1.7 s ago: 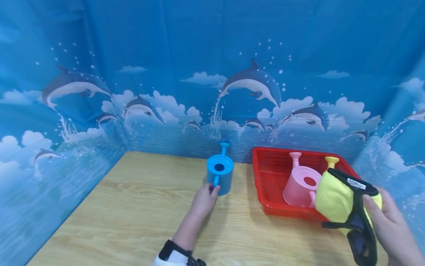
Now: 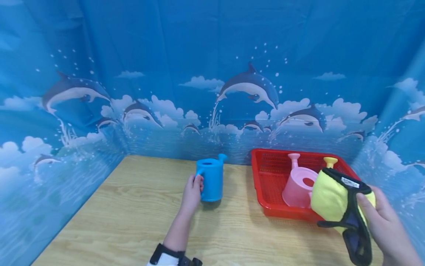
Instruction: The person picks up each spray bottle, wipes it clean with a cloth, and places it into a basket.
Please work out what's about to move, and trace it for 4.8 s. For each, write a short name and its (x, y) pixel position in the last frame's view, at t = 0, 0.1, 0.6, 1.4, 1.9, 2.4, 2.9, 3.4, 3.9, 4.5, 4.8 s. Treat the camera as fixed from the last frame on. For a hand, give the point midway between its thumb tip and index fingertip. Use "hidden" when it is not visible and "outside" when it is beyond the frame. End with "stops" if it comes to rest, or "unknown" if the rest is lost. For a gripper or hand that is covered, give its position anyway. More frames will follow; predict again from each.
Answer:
blue watering can: (211, 180) (210, 180) (218, 182) (229, 185) (241, 192) (247, 198) (245, 186) (238, 199) (224, 186) (232, 180) (223, 182)
yellow cloth with black trim: (341, 205) (341, 205) (333, 203) (313, 201) (299, 201) (272, 207) (266, 209) (267, 196) (253, 195) (253, 205) (250, 195)
left hand: (200, 177) (199, 177) (202, 177) (207, 178) (217, 184) (226, 190) (228, 193) (233, 198) (218, 190) stops
right hand: (355, 189) (355, 189) (348, 189) (325, 189) (309, 199) (270, 216) (246, 224) (243, 203) (232, 208) (233, 222) (233, 210)

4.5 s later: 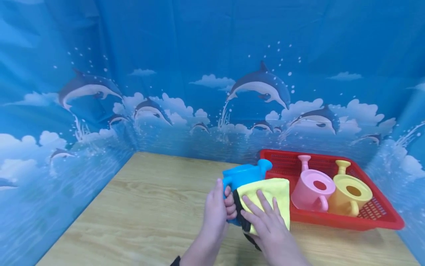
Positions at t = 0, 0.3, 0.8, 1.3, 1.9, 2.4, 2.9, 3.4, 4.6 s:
blue watering can: (242, 180) (232, 182) (236, 204) (234, 177) (235, 193) (239, 198) (227, 179) (234, 190) (227, 181)
yellow cloth with black trim: (263, 206) (261, 196) (257, 185) (257, 199) (258, 192) (255, 179) (251, 200) (257, 192) (252, 199)
left hand: (223, 187) (225, 189) (220, 188) (212, 183) (215, 186) (215, 185) (200, 180) (213, 185) (198, 181)
right hand: (242, 222) (243, 210) (239, 196) (239, 218) (246, 203) (242, 185) (240, 218) (243, 204) (245, 211)

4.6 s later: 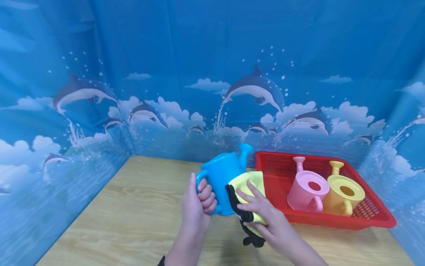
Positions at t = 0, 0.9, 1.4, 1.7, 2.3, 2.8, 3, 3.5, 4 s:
blue watering can: (223, 183) (238, 193) (228, 186) (223, 182) (233, 187) (241, 192) (237, 190) (229, 183) (238, 187)
yellow cloth with black trim: (248, 200) (259, 178) (254, 190) (255, 206) (263, 204) (267, 186) (265, 189) (262, 211) (272, 194)
left hand: (195, 183) (209, 188) (198, 185) (192, 183) (200, 185) (209, 191) (205, 190) (192, 186) (200, 192)
right hand: (241, 213) (250, 177) (246, 187) (248, 204) (257, 195) (263, 171) (260, 177) (262, 193) (269, 177)

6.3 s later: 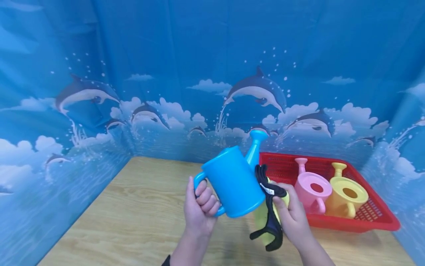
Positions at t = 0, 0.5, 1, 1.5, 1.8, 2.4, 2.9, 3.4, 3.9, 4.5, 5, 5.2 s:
blue watering can: (234, 183) (232, 183) (230, 183) (232, 182) (232, 182) (229, 181) (229, 182) (227, 185) (229, 192) (236, 199) (226, 198) (220, 195)
yellow cloth with black trim: (270, 207) (275, 214) (287, 209) (296, 206) (297, 207) (298, 206) (299, 206) (299, 206) (298, 207) (264, 192) (257, 190) (256, 188)
left hand: (192, 187) (196, 189) (200, 190) (210, 193) (213, 196) (223, 204) (227, 208) (226, 211) (228, 217) (240, 224) stops
right hand: (273, 191) (279, 197) (296, 192) (307, 188) (308, 188) (309, 187) (310, 187) (308, 188) (307, 189) (253, 190) (231, 199) (227, 198)

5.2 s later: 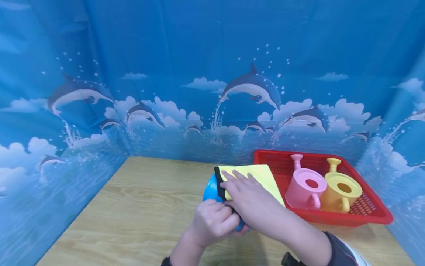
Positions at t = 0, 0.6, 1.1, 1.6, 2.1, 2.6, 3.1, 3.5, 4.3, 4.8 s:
blue watering can: (215, 193) (241, 220) (208, 191) (209, 192) (219, 210) (220, 209) (212, 202) (215, 206) (219, 209) (219, 209)
yellow cloth with black trim: (250, 185) (235, 177) (242, 183) (239, 183) (224, 178) (216, 183) (232, 190) (221, 189) (225, 192) (251, 200)
left hand: (238, 221) (237, 224) (225, 216) (219, 215) (218, 217) (216, 219) (216, 220) stops
right hand: (222, 195) (206, 192) (216, 195) (217, 196) (199, 192) (205, 195) (219, 200) (210, 194) (213, 194) (234, 195)

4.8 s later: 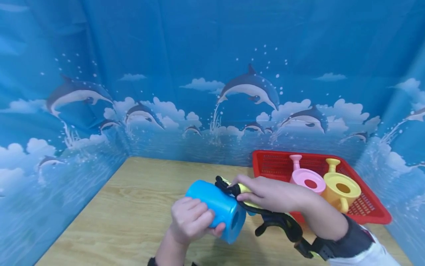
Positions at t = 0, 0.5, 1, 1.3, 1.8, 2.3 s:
yellow cloth with black trim: (249, 200) (237, 195) (242, 196) (257, 202) (250, 198) (247, 197)
left hand: (215, 223) (220, 230) (214, 227) (210, 223) (214, 228) (208, 229)
right hand: (231, 195) (215, 188) (218, 185) (235, 190) (226, 183) (223, 176)

